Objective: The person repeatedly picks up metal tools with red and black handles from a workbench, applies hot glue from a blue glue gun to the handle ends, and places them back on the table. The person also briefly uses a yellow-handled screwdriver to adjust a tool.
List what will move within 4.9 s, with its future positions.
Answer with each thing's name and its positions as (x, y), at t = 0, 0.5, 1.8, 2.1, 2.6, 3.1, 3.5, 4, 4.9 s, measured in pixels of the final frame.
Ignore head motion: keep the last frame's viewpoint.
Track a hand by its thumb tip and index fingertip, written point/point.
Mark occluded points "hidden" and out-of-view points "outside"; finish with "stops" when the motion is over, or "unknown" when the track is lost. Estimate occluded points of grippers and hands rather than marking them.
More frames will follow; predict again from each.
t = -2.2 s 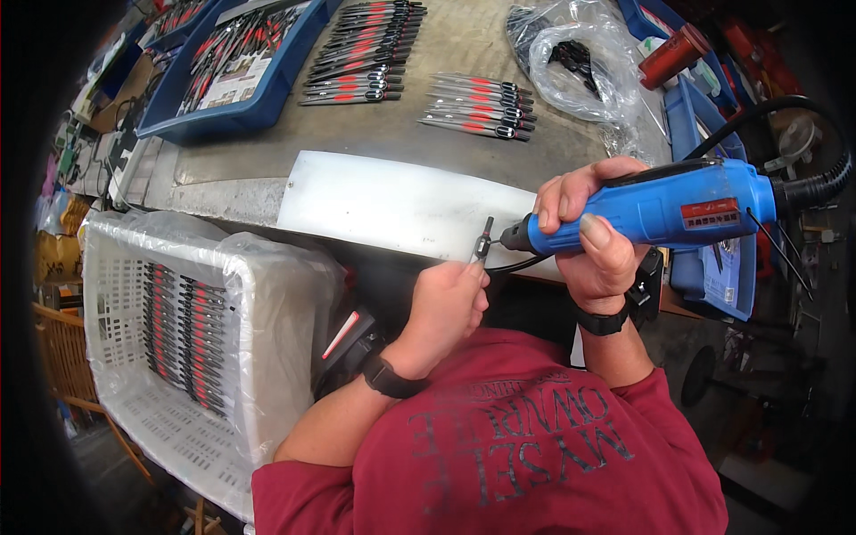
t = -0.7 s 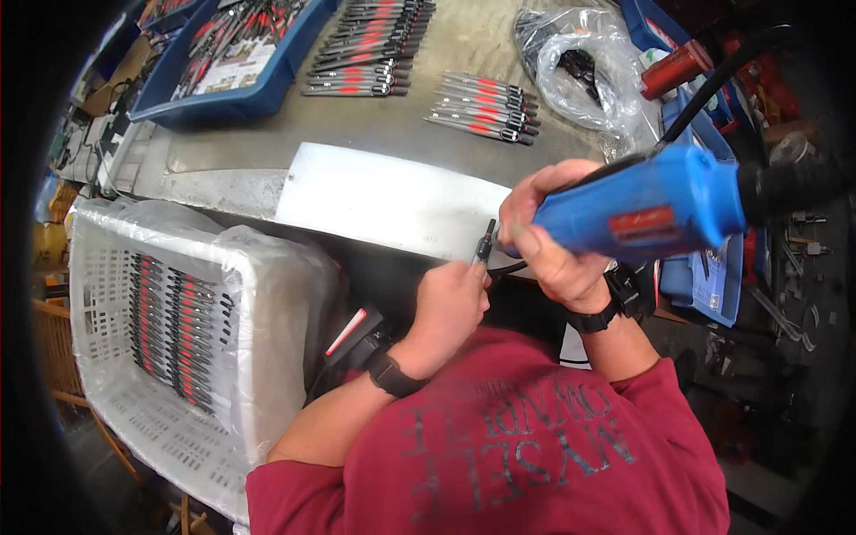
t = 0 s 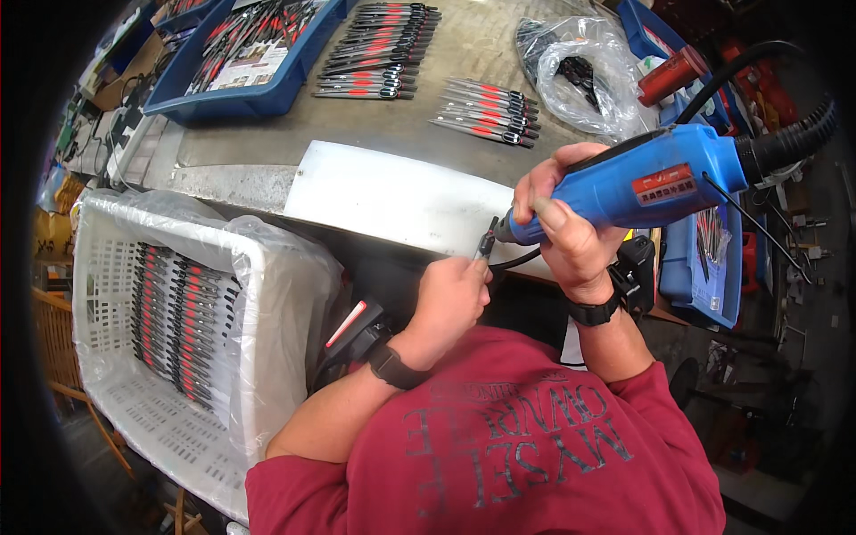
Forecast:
blue corded electric screwdriver: (634, 187) (617, 171) (699, 243) (691, 241) (690, 235) (685, 234) (684, 230) (685, 236) (655, 222)
red and black metal drafting compass: (479, 265) (479, 268) (482, 133) hidden hidden hidden hidden hidden hidden
red and black metal drafting compass: (361, 95) (361, 95) (361, 95) (361, 95) (361, 95) (360, 103) (418, 98) (470, 270) (477, 263)
right hand: (536, 208)/(563, 144) (494, 201)/(525, 142) (667, 233)/(692, 194) (663, 236)/(685, 194) (671, 236)/(681, 190) (670, 235)/(678, 188) (662, 227)/(675, 183) (650, 231)/(673, 184) (590, 230)/(609, 166)

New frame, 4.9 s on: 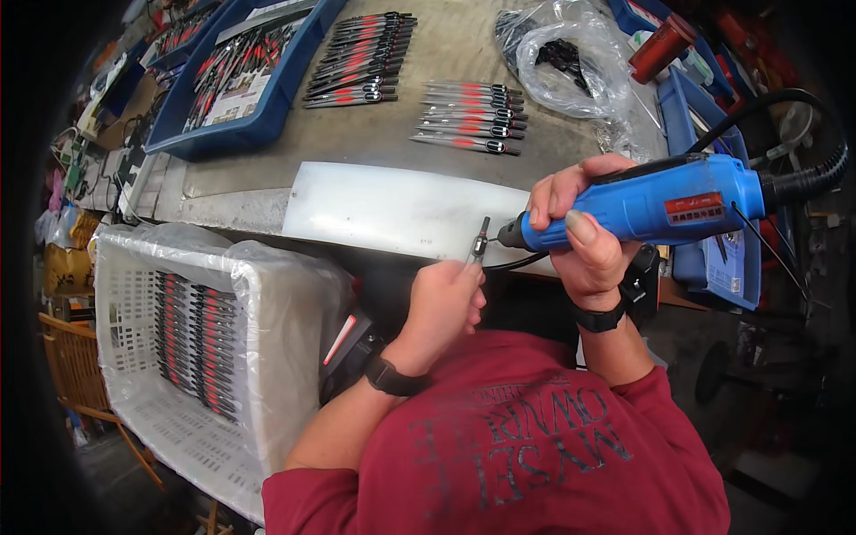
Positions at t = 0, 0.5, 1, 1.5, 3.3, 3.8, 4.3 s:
blue corded electric screwdriver: (642, 206) (632, 201) (630, 201) (628, 199) (617, 178) (576, 133) (642, 180)
right hand: (568, 223)/(587, 150) (557, 218)/(576, 147) (551, 220)/(573, 147) (535, 223)/(556, 154) (521, 204)/(543, 137) (465, 197)/(479, 136) (558, 192)/(586, 128)

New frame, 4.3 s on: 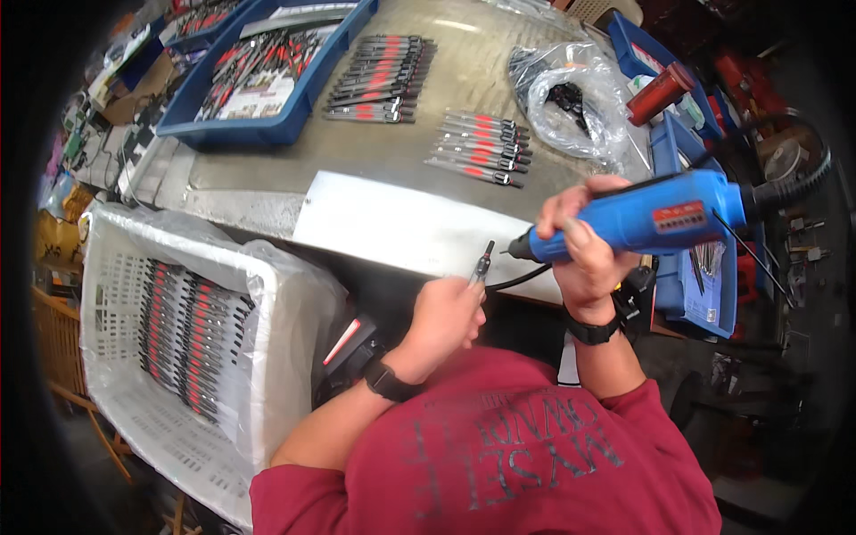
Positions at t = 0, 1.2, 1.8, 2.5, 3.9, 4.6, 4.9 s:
blue corded electric screwdriver: (635, 219) (669, 261) (661, 256) (659, 254) (641, 247) (623, 234) (621, 231)
red and black metal drafting compass: (475, 284) (486, 120) stops
red and black metal drafting compass: (366, 118) (366, 118) (366, 118) (372, 142) (473, 287) stops
left hand: (481, 286)/(482, 303) (478, 127)/(484, 122) (396, 112)/(395, 107) (378, 146)/(375, 134) (476, 285)/(478, 302) stops
right hand: (564, 226)/(592, 172) (633, 263)/(651, 226) (630, 261)/(647, 219) (626, 259)/(644, 214) (592, 249)/(612, 198) (568, 249)/(584, 186) (555, 245)/(574, 182)

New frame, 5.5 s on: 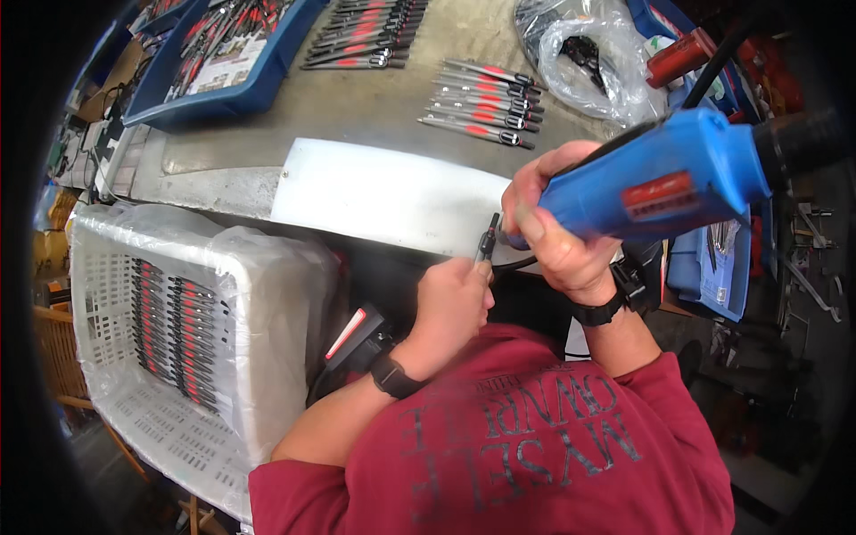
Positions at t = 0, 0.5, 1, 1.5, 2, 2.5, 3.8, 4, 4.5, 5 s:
blue corded electric screwdriver: (635, 187) (654, 203) (645, 195) (638, 183) (587, 150) (697, 221) (687, 237) (685, 235) (681, 230) (678, 229)
red and black metal drafting compass: (479, 263) (480, 261) (480, 262) (480, 262) (481, 260) (467, 210) (485, 75) hidden hidden hidden
right hand: (505, 208)/(535, 153) (544, 220)/(583, 143) (545, 215)/(571, 142) (508, 210)/(546, 141) (479, 201)/(501, 142) (641, 215)/(672, 165) (641, 238)/(673, 193) (640, 237)/(670, 192) (636, 231)/(666, 187) (635, 230)/(662, 186)

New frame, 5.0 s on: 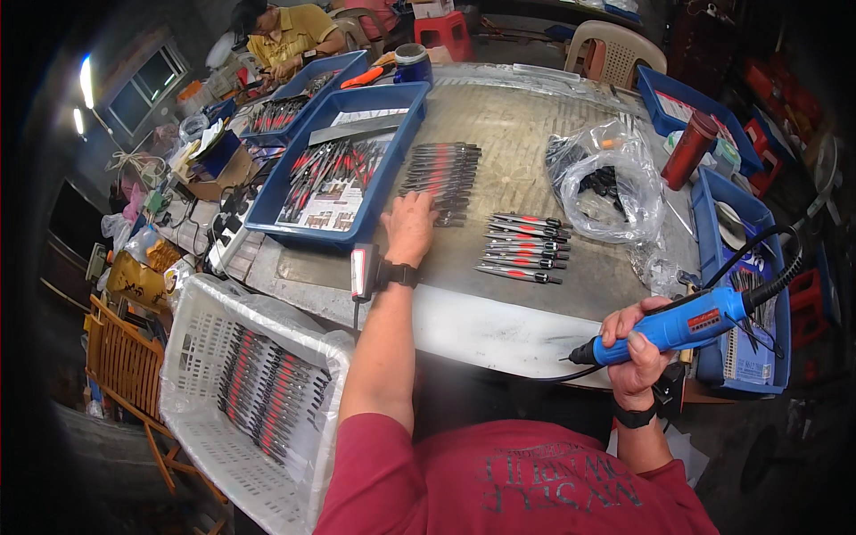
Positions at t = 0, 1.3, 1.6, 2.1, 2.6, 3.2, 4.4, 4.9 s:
blue corded electric screwdriver: (666, 328) (663, 326) (665, 322) (667, 326) (648, 330) (630, 324) (600, 303) (606, 311)
red and black metal drafting compass: (425, 221) (425, 219) (491, 270) (512, 377) (514, 372) stops
left hand: (434, 214)/(430, 207) (435, 202)/(439, 190) (500, 283)/(500, 267) (523, 384)/(523, 386) (518, 374)/(523, 388) stops
right hand: (626, 337)/(651, 295) (623, 335)/(648, 292) (632, 331)/(652, 286) (633, 329)/(653, 289) (601, 341)/(623, 290) (571, 340)/(593, 284) (522, 328)/(543, 285) (534, 337)/(556, 285)

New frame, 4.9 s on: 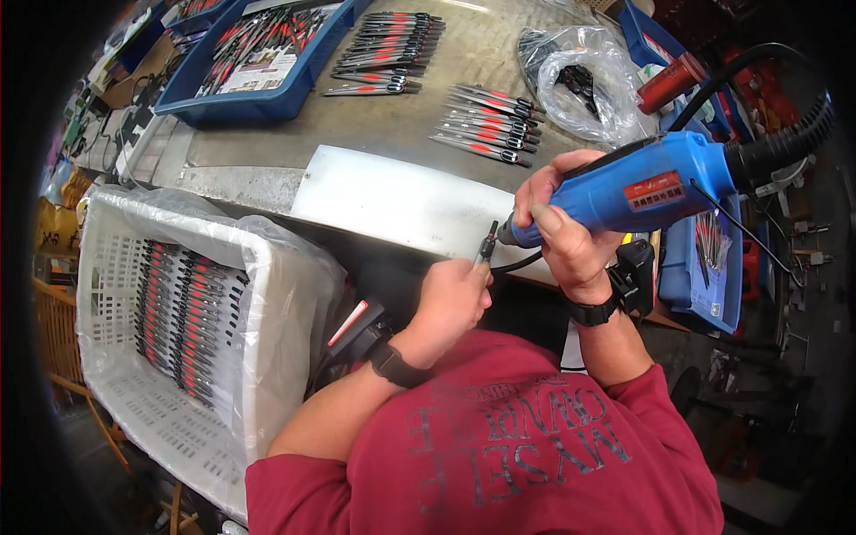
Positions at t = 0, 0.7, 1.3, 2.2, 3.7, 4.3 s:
blue corded electric screwdriver: (623, 191) (615, 183) (560, 138) (702, 237) (592, 158) (594, 182)
red and black metal drafting compass: (479, 267) (479, 267) (479, 266) (476, 156) (485, 181) (498, 200)
left hand: (485, 266)/(490, 285) (485, 266)/(489, 285) (488, 266)/(485, 288) (479, 163)/(468, 176) (494, 180)/(494, 185) (507, 196)/(507, 199)
right hand: (531, 212)/(560, 153) (521, 206)/(549, 149) (480, 192)/(498, 134) (639, 221)/(663, 187) (564, 177)/(573, 172) (614, 241)/(623, 246)

